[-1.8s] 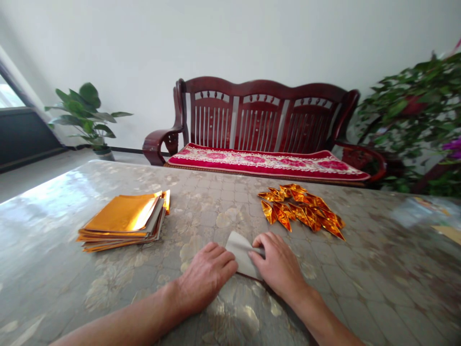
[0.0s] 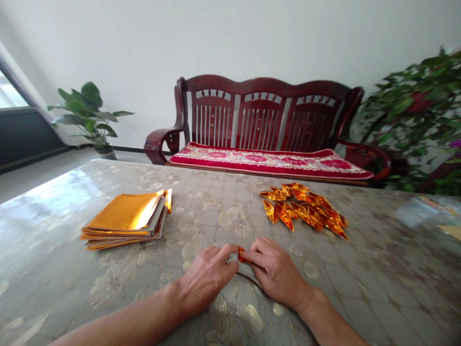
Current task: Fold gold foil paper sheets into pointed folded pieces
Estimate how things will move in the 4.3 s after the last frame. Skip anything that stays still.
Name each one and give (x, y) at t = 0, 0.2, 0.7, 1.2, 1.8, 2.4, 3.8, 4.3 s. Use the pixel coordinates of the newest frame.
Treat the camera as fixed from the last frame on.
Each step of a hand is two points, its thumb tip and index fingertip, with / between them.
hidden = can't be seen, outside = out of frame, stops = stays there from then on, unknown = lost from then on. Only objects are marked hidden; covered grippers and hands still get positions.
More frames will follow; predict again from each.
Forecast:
left hand: (229, 268)/(233, 271) (228, 269)/(233, 271) (231, 270)/(234, 273) (236, 274)/(236, 273) (237, 274)/(238, 272) (237, 264)/(247, 258) (224, 257)/(229, 243) (233, 262)/(235, 261)

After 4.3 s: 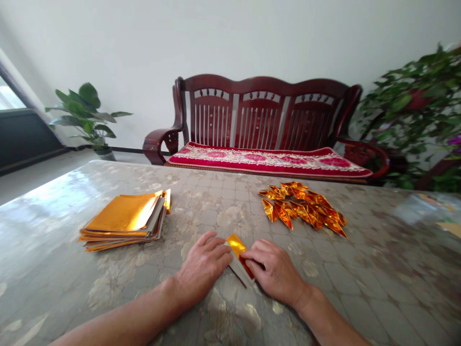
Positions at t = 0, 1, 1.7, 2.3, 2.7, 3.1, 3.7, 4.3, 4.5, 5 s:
left hand: (232, 262)/(234, 260) (236, 268)/(242, 268) (240, 281)/(240, 264) (235, 269)/(236, 261) (235, 272)/(239, 260) (234, 269)/(240, 262) (240, 267)/(239, 269) stops
right hand: (248, 258)/(240, 259) (250, 255)/(240, 252) (247, 258)/(240, 256) (247, 255)/(243, 259) (242, 252)/(241, 229) (240, 256)/(236, 235) (244, 252)/(236, 235) (242, 267)/(235, 237) (239, 269)/(235, 238) (245, 244)/(240, 225)

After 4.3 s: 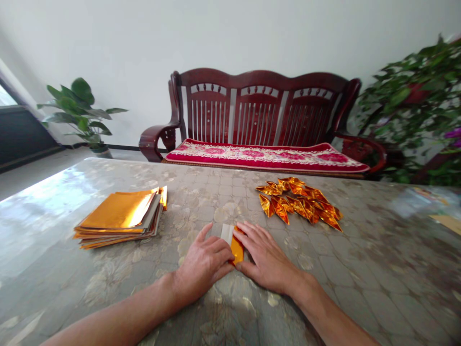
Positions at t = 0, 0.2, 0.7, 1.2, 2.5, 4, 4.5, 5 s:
gold foil paper sheet: (233, 245) (233, 245) (233, 245) (234, 245) (232, 244) (230, 230) stops
left hand: (236, 261)/(235, 262) (236, 261)/(235, 262) (235, 262)/(235, 264) (235, 263)/(234, 263) (233, 261)/(234, 261) (231, 246)/(231, 250) (228, 244)/(227, 250) (225, 244)/(228, 248)
right hand: (238, 262)/(231, 233) (235, 263)/(231, 233) (241, 239)/(237, 220) (248, 229)/(243, 216) (246, 236)/(238, 224) (236, 241)/(235, 249) (235, 248)/(228, 242) (236, 249)/(231, 245)

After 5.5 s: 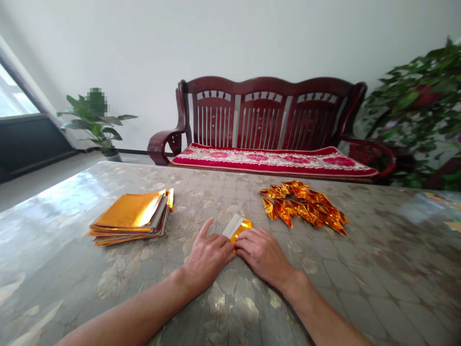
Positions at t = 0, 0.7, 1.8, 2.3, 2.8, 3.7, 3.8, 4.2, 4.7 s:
left hand: (236, 248)/(233, 250) (230, 245)/(232, 249) (221, 252)/(231, 252) (222, 249)/(230, 250) (225, 249)/(233, 247) (226, 253)/(234, 246) stops
right hand: (236, 248)/(235, 247) (236, 244)/(241, 251) (239, 243)/(241, 250) (241, 240)/(243, 248) stops

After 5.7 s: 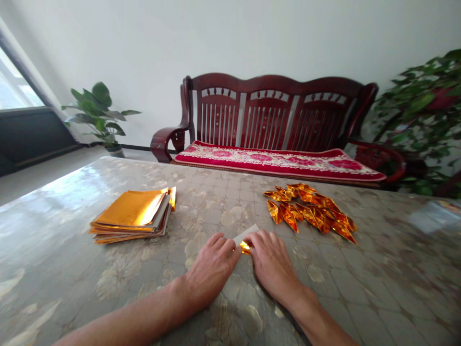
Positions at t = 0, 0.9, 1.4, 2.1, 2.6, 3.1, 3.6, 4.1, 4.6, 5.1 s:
gold foil paper sheet: (244, 239) (246, 239) (247, 241) (246, 240) (245, 243) (245, 247) (244, 251) stops
left hand: (236, 261)/(242, 254) (235, 261)/(242, 255) (234, 263)/(242, 255) (232, 266)/(241, 260) (233, 271)/(241, 265) (233, 274)/(242, 267) (233, 273)/(243, 268) (232, 272)/(241, 266) stops
right hand: (253, 247)/(245, 244) (250, 247)/(248, 249) (258, 246)/(250, 239) (251, 248)/(251, 252) (252, 250)/(253, 257) (254, 251)/(246, 247) (255, 252)/(247, 241) (255, 258)/(246, 249) (255, 256)/(247, 245) (255, 255)/(247, 243)

